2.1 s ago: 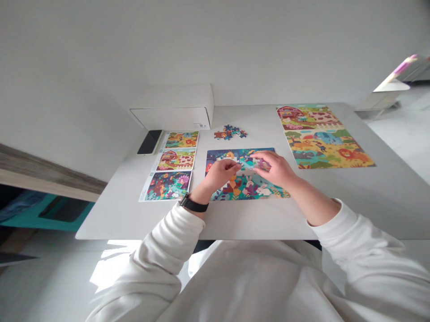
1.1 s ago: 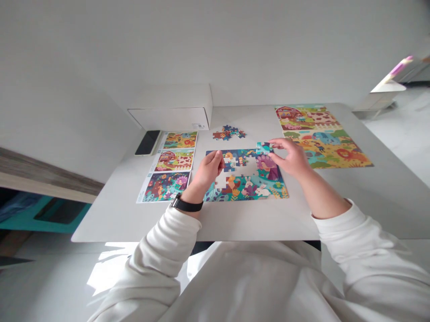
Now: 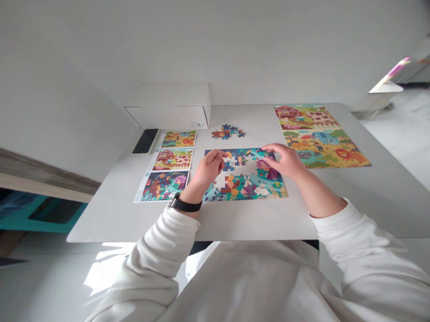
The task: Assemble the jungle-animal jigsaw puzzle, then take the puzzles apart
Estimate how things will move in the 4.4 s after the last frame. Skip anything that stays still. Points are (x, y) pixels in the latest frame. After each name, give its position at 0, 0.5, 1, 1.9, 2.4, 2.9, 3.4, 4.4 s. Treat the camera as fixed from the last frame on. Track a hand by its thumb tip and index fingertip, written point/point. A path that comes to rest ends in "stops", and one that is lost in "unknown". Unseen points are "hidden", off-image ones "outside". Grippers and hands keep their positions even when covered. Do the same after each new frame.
turquoise puzzle piece: (260, 155) (257, 161) (251, 169) (248, 168) (250, 168) (250, 173) stops
left hand: (225, 153)/(226, 158) (229, 156)/(226, 160) (233, 162)/(230, 164) (247, 174)/(241, 173) (247, 170)/(244, 169) (245, 178)/(249, 171) (246, 178)/(249, 174) (245, 179)/(250, 178)
right hand: (264, 159)/(261, 150) (262, 165)/(258, 160) (256, 173)/(253, 169) (256, 169)/(248, 161) (255, 163)/(254, 160) (257, 167)/(255, 165) stops

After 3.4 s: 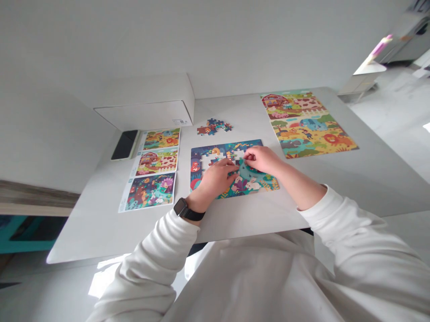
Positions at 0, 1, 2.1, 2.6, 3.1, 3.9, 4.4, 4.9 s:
dark purple and teal puzzle piece: hidden hidden (218, 125) (218, 125) (216, 126) (225, 123) (218, 120) (230, 155)
left hand: (236, 174)/(240, 169) (235, 175)/(240, 173) (179, 134)/(188, 154) (149, 130)/(164, 145) (158, 133)/(167, 144) (168, 135)/(173, 146) (184, 136)/(184, 147) (230, 161)/(226, 165)
right hand: (246, 162)/(244, 161) (246, 165)/(244, 162) (240, 141)/(239, 140) (218, 135)/(213, 130) (220, 133)/(211, 125) (226, 130)/(224, 120) (225, 128)/(217, 117) (238, 162)/(227, 145)

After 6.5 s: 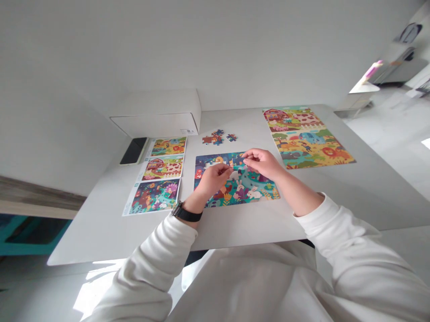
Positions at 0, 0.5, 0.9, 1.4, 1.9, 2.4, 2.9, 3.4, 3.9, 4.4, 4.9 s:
left hand: (233, 170)/(231, 175) (232, 175)/(233, 169) (237, 182)/(239, 171) (240, 185)/(243, 174) (240, 186)/(244, 174) (241, 186)/(244, 173) (243, 186)/(244, 172) (242, 187)/(244, 174) (242, 187)/(243, 173) (231, 176)/(232, 166) (208, 160)/(213, 162)
right hand: (243, 162)/(242, 159) (247, 158)/(247, 156) (246, 161)/(245, 160) (245, 162)/(244, 161) (244, 163)/(241, 161) (244, 165)/(240, 162) (244, 167)/(237, 165) (251, 160)/(245, 158) (249, 163)/(246, 164) (248, 162)/(248, 165) (253, 152)/(255, 159)

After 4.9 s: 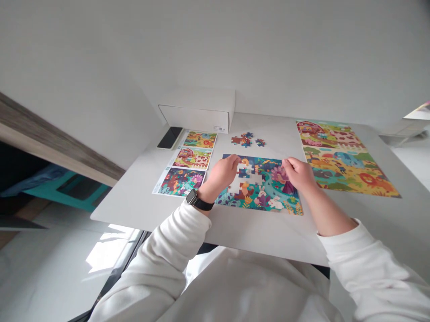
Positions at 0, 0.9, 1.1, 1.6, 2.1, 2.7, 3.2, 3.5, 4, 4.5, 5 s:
dark blue puzzle piece: (246, 142) (246, 142) (247, 142) (249, 138) (260, 168) (256, 168) (252, 170) (249, 172) (247, 172) stops
left hand: (237, 160)/(240, 162) (235, 161)/(234, 169) (231, 157)/(231, 165) (231, 152)/(230, 163) (255, 168)/(252, 170) (251, 170)/(247, 169) (246, 169)/(244, 171) (243, 172)/(241, 174) (241, 172)/(240, 174) (236, 172)/(241, 168) (238, 173)/(244, 168)
right hand: (282, 161)/(282, 169) (251, 147)/(248, 141) (247, 148)/(245, 141) (251, 140)/(247, 140) (266, 166)/(254, 165) (261, 169)/(259, 164) (257, 174)/(255, 170) (256, 178)/(251, 172) (255, 180)/(250, 173) (254, 180)/(249, 175) (253, 180)/(249, 178)

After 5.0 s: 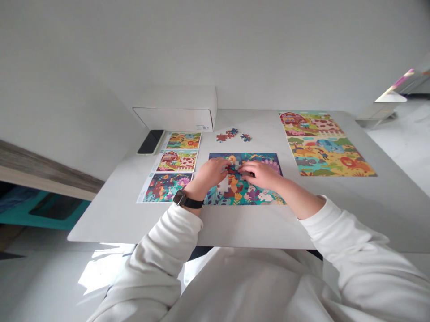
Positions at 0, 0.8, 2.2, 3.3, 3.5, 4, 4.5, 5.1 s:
left hand: (226, 171)/(231, 165) (224, 170)/(230, 160) (228, 168)/(233, 160) (226, 168)/(233, 164) (225, 168)/(233, 163) (225, 167)/(233, 161) (222, 165)/(228, 157) (222, 161)/(226, 157)

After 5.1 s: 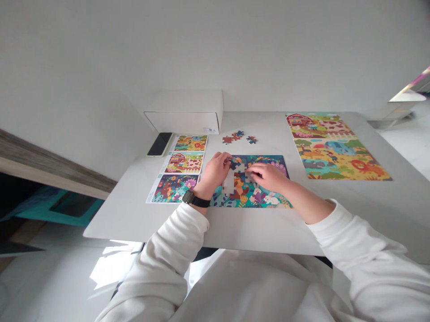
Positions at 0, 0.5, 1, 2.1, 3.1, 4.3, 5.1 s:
dark blue puzzle piece: (234, 165) (238, 165) (238, 163) (231, 162) (236, 162) (242, 163) (218, 157)
left hand: (228, 163)/(232, 159) (232, 161)/(235, 160) (235, 159)/(236, 161) (228, 152)/(231, 158) (234, 154)/(232, 164) (237, 163)/(236, 161) (212, 155)/(213, 154)
right hand: (252, 174)/(244, 174) (252, 169)/(247, 164) (251, 169)/(250, 166) (253, 165)/(255, 162) (251, 166)/(251, 165) (252, 167)/(250, 161) (269, 147)/(268, 144)

